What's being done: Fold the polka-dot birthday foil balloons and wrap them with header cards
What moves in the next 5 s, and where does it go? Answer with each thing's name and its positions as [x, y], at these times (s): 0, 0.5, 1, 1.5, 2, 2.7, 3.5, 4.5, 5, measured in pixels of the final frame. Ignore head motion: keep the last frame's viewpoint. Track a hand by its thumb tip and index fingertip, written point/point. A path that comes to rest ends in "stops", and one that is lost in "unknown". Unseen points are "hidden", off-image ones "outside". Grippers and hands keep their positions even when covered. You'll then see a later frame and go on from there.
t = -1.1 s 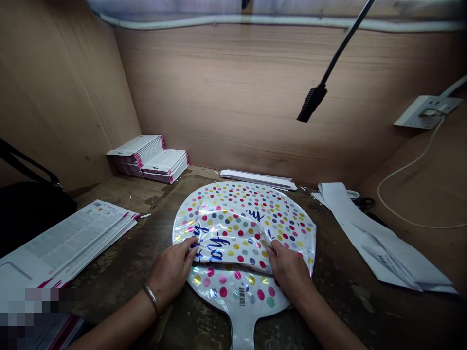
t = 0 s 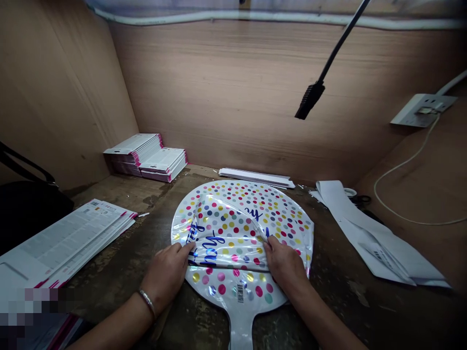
polka-dot birthday foil balloon: [227, 237] [226, 235] [228, 235] [223, 236] [224, 237] [225, 235] [238, 256] [232, 245] [231, 244]
left hand: [184, 257]/[194, 244] [236, 257]/[239, 234] [236, 258]/[235, 234] [205, 212]/[206, 200] [178, 244]/[185, 231] [213, 209]/[209, 212] [205, 249]/[211, 254] [203, 238]/[200, 240] [199, 255]/[199, 239]
right hand: [266, 242]/[268, 248] [269, 239]/[268, 240] [256, 257]/[261, 238] [234, 254]/[234, 236] [233, 255]/[234, 235] [234, 258]/[234, 237] [278, 262]/[267, 256] [262, 250]/[265, 261] [269, 252]/[265, 253]

